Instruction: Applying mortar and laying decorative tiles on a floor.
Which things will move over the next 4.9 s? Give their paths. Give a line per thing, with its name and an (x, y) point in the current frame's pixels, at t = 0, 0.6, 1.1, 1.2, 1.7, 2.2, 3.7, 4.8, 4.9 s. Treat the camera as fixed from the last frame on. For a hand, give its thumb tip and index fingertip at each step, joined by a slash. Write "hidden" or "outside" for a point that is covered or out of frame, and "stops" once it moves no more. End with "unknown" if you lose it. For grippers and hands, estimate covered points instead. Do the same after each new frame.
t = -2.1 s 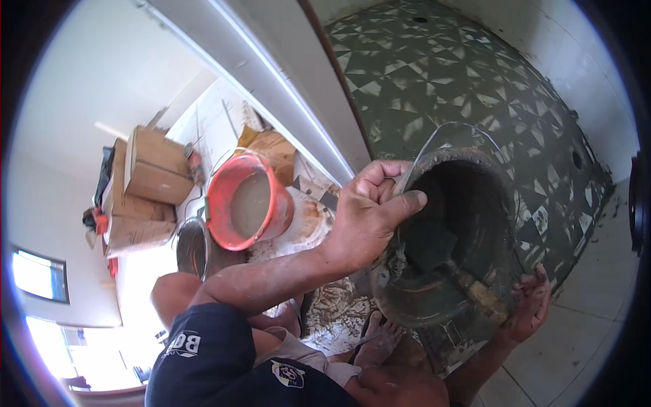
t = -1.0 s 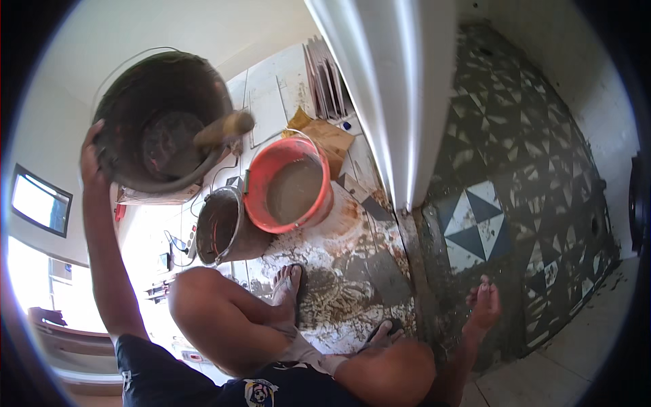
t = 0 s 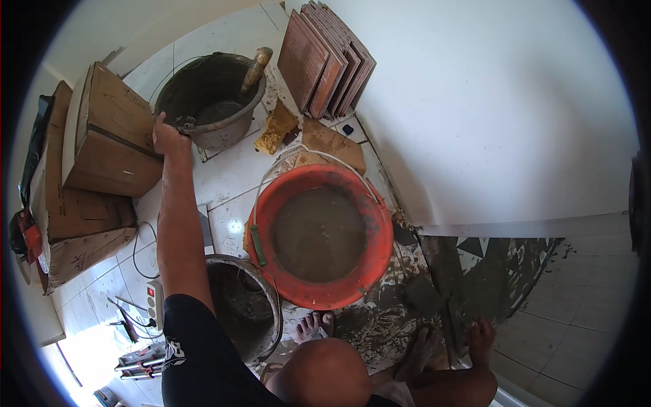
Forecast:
long notched steel trowel: hidden hidden (459, 328) (459, 328) (456, 318) (485, 319) (478, 268) (482, 304) (482, 306)
left hand: (162, 113)/(164, 112) (166, 138)/(157, 118) (201, 115)/(201, 91) (215, 112)/(217, 82) (435, 298)/(450, 240) (402, 346)/(411, 322) (391, 354)/(398, 328) (391, 344)/(400, 323) (394, 344)/(403, 324)
right hand: (473, 324)/(472, 324) (466, 345)/(465, 343) (447, 340)/(445, 335) (453, 336)/(458, 332) (450, 331)/(454, 328) (490, 319)/(480, 323) (472, 267)/(470, 270) (472, 303)/(471, 307) (472, 306)/(472, 309)

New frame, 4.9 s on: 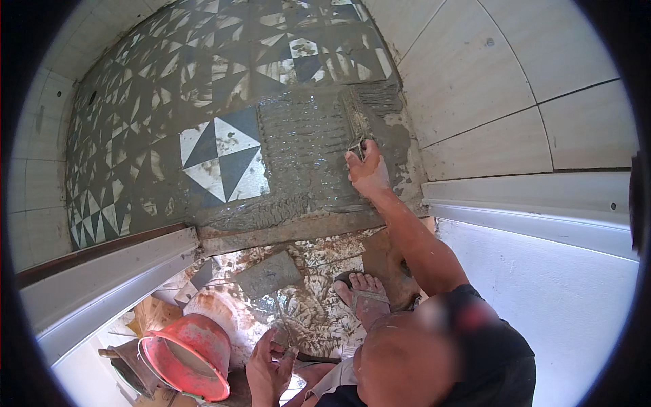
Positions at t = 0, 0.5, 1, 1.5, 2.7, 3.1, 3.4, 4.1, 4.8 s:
long notched steel trowel: (358, 132) (380, 124) (391, 124) (402, 123) (409, 117) (409, 118) (415, 117) (398, 126) (407, 123)
right hand: (347, 154)/(361, 145) (370, 145)/(384, 138) (380, 143)/(391, 138) (391, 142)/(402, 140) (392, 144)/(407, 132) (395, 141)/(410, 131) (396, 142)/(409, 136) (386, 151)/(400, 139) (393, 144)/(405, 132)

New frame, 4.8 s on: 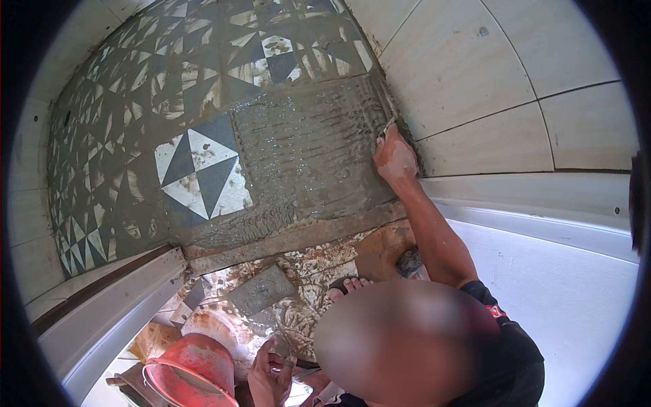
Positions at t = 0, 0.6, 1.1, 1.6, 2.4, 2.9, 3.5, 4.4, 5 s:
long notched steel trowel: (392, 116) (379, 124) (358, 136) (321, 91) (336, 125) (349, 140) (343, 173) (355, 175) (353, 172)
right hand: (379, 139)/(390, 125) (367, 155)/(380, 137) (357, 166)/(365, 145) (348, 114)/(342, 104) (368, 142)/(356, 133) (385, 159)/(375, 149) (366, 194)/(358, 184) (382, 195)/(373, 186) (386, 189)/(374, 179)

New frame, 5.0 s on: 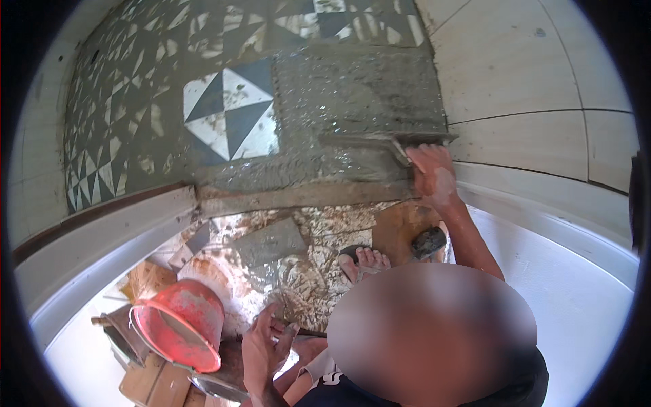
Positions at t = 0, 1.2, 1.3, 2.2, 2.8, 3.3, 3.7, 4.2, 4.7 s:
long notched steel trowel: (389, 140) (432, 105) (433, 104) (384, 101) (352, 104) (388, 101) (372, 108) (348, 135) (355, 141)
right hand: (418, 164)/(408, 151) (421, 128)/(437, 122) (419, 126)/(435, 121) (364, 128)/(380, 123) (344, 139)/(356, 132) (380, 132)/(391, 125) (366, 142)/(375, 136) (352, 167)/(358, 158) (365, 175)/(370, 165)

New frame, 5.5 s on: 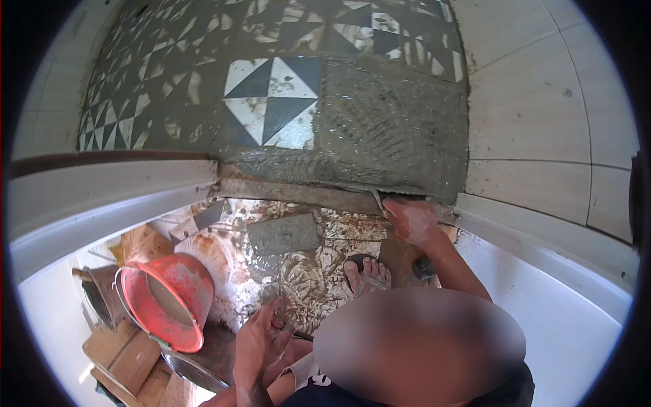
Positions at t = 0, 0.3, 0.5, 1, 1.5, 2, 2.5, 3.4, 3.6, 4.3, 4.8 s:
long notched steel trowel: (376, 190) (405, 141) (382, 146) (384, 153) (379, 122) (420, 115) (424, 134) (379, 156) (386, 145) (340, 108) (364, 108)
right hand: (388, 216)/(390, 206) (396, 182)/(405, 176) (387, 182)/(395, 170) (396, 184)/(398, 171) (387, 151)/(391, 134) (408, 142)/(419, 140) (407, 158)/(417, 159) (382, 192)/(390, 183) (384, 182)/(393, 173) (323, 131)/(336, 126) (346, 134)/(359, 134)

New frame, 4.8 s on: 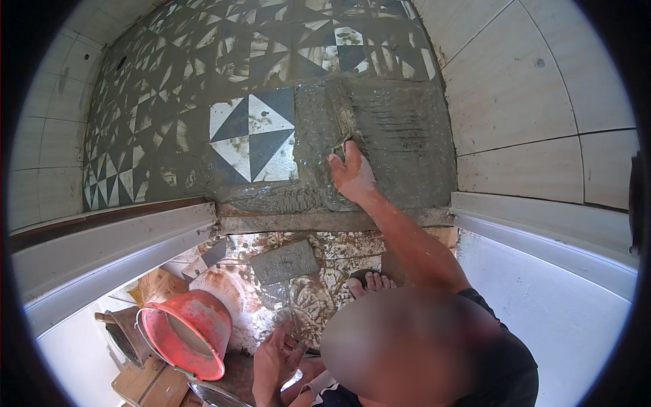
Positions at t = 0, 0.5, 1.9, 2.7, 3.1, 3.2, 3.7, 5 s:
long notched steel trowel: (345, 127) (379, 127) (434, 126) (438, 125) (444, 125) (446, 125) (450, 127) (380, 94)
right hand: (332, 156)/(345, 153) (363, 153)/(375, 147) (419, 145)/(430, 144) (423, 144)/(435, 143) (427, 145)/(439, 143) (428, 144)/(440, 144) (431, 148)/(442, 148) (375, 112)/(387, 122)

